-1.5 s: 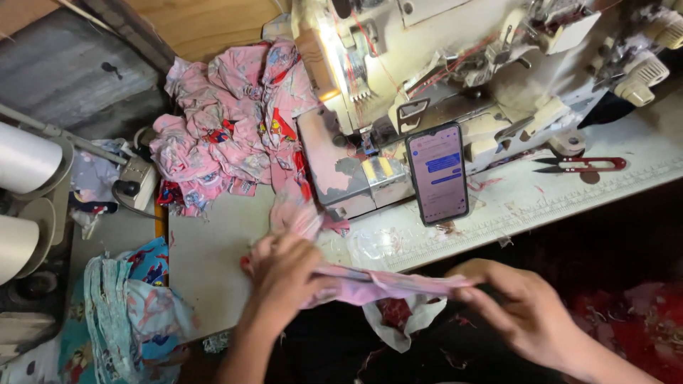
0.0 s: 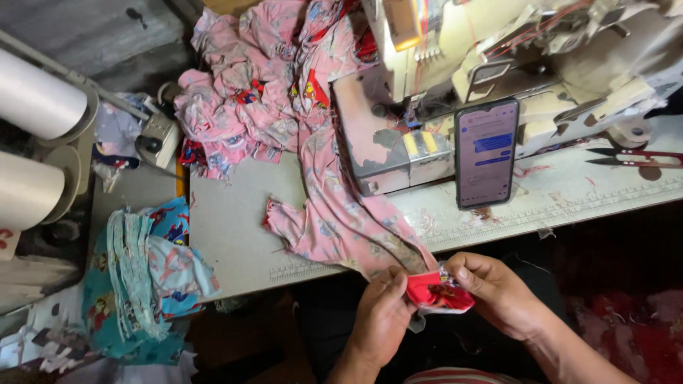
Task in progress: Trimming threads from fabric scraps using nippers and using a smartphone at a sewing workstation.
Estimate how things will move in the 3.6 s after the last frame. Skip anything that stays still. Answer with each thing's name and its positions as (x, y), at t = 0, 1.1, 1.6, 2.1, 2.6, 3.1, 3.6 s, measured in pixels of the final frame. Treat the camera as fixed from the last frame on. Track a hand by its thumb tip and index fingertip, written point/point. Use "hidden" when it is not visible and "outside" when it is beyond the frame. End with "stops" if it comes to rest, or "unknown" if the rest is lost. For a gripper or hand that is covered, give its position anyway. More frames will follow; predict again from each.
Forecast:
pink printed garment with red hem: (363, 233) (356, 233) (353, 231) (341, 219) (376, 182) (379, 177) (383, 176)
left hand: (402, 276)/(409, 283) (407, 285)/(407, 279) (410, 293)/(408, 279) (382, 263)/(388, 252) (393, 118)/(384, 120) (395, 118)/(391, 108) (400, 104)/(390, 81)
right hand: (456, 273)/(449, 281) (441, 309)/(434, 279) (447, 284)/(437, 265) (445, 258)/(435, 242) (425, 174)/(417, 186) (437, 186)/(429, 200) (443, 184)/(433, 202)

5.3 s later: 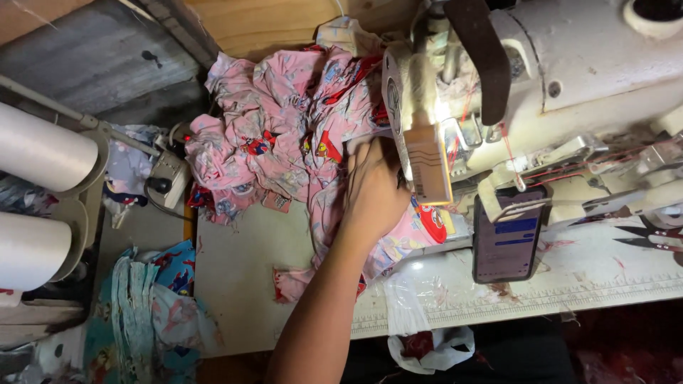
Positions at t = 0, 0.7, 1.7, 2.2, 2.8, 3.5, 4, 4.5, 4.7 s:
pink printed garment with red hem: (395, 241) (386, 248) (387, 250) (387, 249) (370, 252) (361, 273) (349, 302) (380, 271) (384, 268)
left hand: (405, 187)/(396, 165) (406, 185)/(400, 159) (414, 177)/(406, 151) (412, 155)/(397, 141) (395, 209)/(397, 200) (403, 239)/(393, 242) (424, 258)/(398, 251) (407, 245)/(395, 238) (399, 235)/(393, 233)
right hand: (614, 311)/(576, 255) (423, 260)/(425, 246) (434, 272)/(434, 267) (434, 277)/(438, 266) (433, 266)/(429, 257) (426, 252)/(420, 243) (415, 255)/(405, 247) (427, 284)/(424, 289) (428, 299)/(428, 299)

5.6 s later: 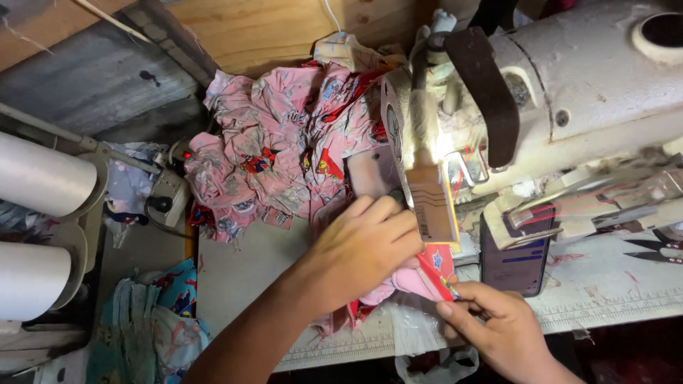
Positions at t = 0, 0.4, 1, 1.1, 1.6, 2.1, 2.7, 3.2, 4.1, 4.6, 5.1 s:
pink printed garment with red hem: (397, 283) (399, 286) (400, 294) (407, 296) (403, 295) (347, 273) (343, 271) (342, 268) (348, 257) (361, 279) (374, 314)
red-handled thread nippers: (662, 252) (662, 252) (662, 252) (662, 252) (662, 252) (662, 252) (662, 252) (662, 252) (662, 252) (656, 263) (517, 349)
left hand: (416, 254)/(404, 253) (427, 259)/(414, 261) (429, 283)/(407, 261) (429, 285)/(415, 280) (421, 265)/(400, 259) (450, 285)/(437, 301) (440, 272)/(435, 271) (432, 260)/(431, 246) (413, 202)/(401, 192) (338, 198)/(342, 198) (368, 251)/(361, 249)
right hand: (442, 308)/(438, 299) (437, 288)/(431, 276) (444, 301)/(443, 287) (444, 298)/(437, 285) (451, 299)/(445, 295) (451, 279)/(439, 265) (452, 273)/(447, 260) (448, 274)/(443, 238) unknown

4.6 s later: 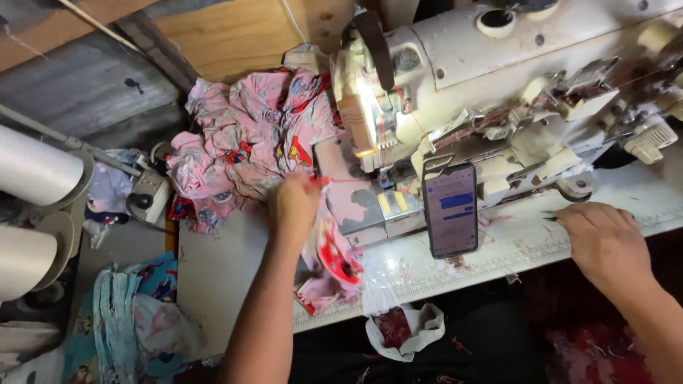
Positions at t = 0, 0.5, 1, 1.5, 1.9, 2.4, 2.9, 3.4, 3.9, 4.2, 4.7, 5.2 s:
pink printed garment with red hem: (331, 254) (338, 267) (338, 264) (341, 266) (333, 262) (334, 276) (333, 281) (329, 276) (334, 277) (331, 276) stops
red-handled thread nippers: (566, 219) (460, 291) (375, 219) (391, 243) (403, 249) (420, 296) (426, 310) (411, 304) (400, 299) (410, 297) (434, 284) (406, 289)
left hand: (307, 183)/(311, 183) (332, 215)/(326, 215) (330, 225)/(325, 233) (339, 238)/(336, 244) (351, 279)/(345, 287) (356, 301)/(349, 309) (414, 314)/(412, 298) (370, 280)/(374, 284) (386, 302)/(381, 297) (379, 300)/(379, 296) (360, 283)/(370, 286) (369, 292)/(378, 291)
right hand: (577, 229)/(558, 216) (447, 288)/(445, 257) (380, 233)/(380, 201) (372, 252)/(378, 216) (383, 257)/(383, 264) (400, 293)/(397, 292) (402, 319)/(414, 305) (411, 311)/(421, 288) (396, 301)/(404, 284) (402, 307)/(411, 286) (413, 289)/(415, 282) (405, 295)/(411, 282)

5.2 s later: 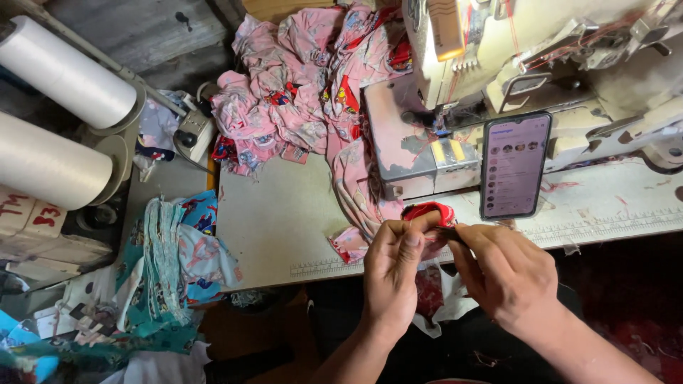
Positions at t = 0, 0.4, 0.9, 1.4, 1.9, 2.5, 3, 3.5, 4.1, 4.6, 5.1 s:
pink printed garment with red hem: (371, 213) (369, 214) (380, 225) (368, 223) (371, 216) (374, 222) (375, 227) (375, 230) (377, 231) stops
red-handled thread nippers: (457, 235) (451, 265) (467, 262) (442, 303) (449, 296) (492, 259) (460, 274) (451, 280) (450, 289) (459, 293) (458, 297)
left hand: (416, 234)/(423, 236) (398, 239)/(410, 241) (391, 268)/(399, 279) (434, 260)/(425, 265) (397, 234)/(402, 239) (419, 260)/(416, 253) (415, 277)/(401, 263) (427, 284)/(421, 272) (415, 275)/(427, 274) (418, 283)/(407, 276) (419, 289)/(405, 274)
right hand: (452, 244)/(462, 229) (448, 271)/(442, 243) (460, 262)/(460, 249) (451, 292)/(437, 267) (448, 283)/(445, 271) (458, 257)/(460, 269) (456, 290)/(455, 267) (447, 299)/(452, 280) (446, 300)/(451, 292) (457, 309)/(459, 293) (456, 312)/(459, 296)

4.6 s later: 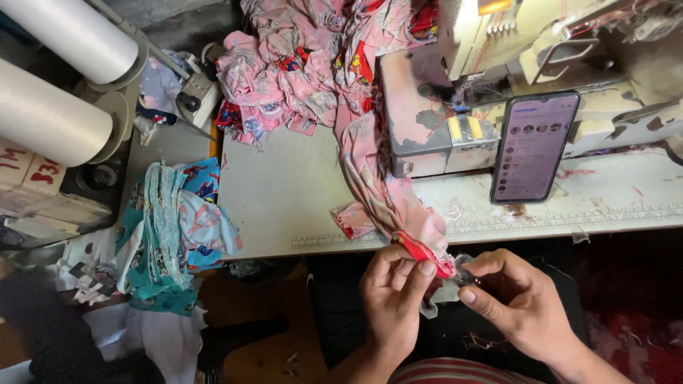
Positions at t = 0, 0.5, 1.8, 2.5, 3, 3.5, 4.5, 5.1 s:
pink printed garment with red hem: (395, 211) (394, 214) (394, 213) (389, 211) (384, 203) (377, 193) (383, 211) (386, 208)
red-handled thread nippers: (467, 278) (468, 282) (485, 275) (480, 252) (464, 223) (443, 200) (452, 258) (451, 256)
left hand: (429, 266)/(418, 258) (431, 272)/(417, 256) (440, 280)/(408, 241) (426, 269)/(408, 237) (400, 246)/(397, 230) (414, 237)/(403, 234) (417, 258)/(412, 225) (424, 262)/(415, 227)
right hand: (465, 294)/(467, 279) (464, 298)/(468, 282) (465, 279)/(467, 279) (478, 262)/(479, 252) (423, 232)/(430, 243) (402, 210)/(406, 217) (448, 277)/(453, 253) (448, 274)/(447, 254)

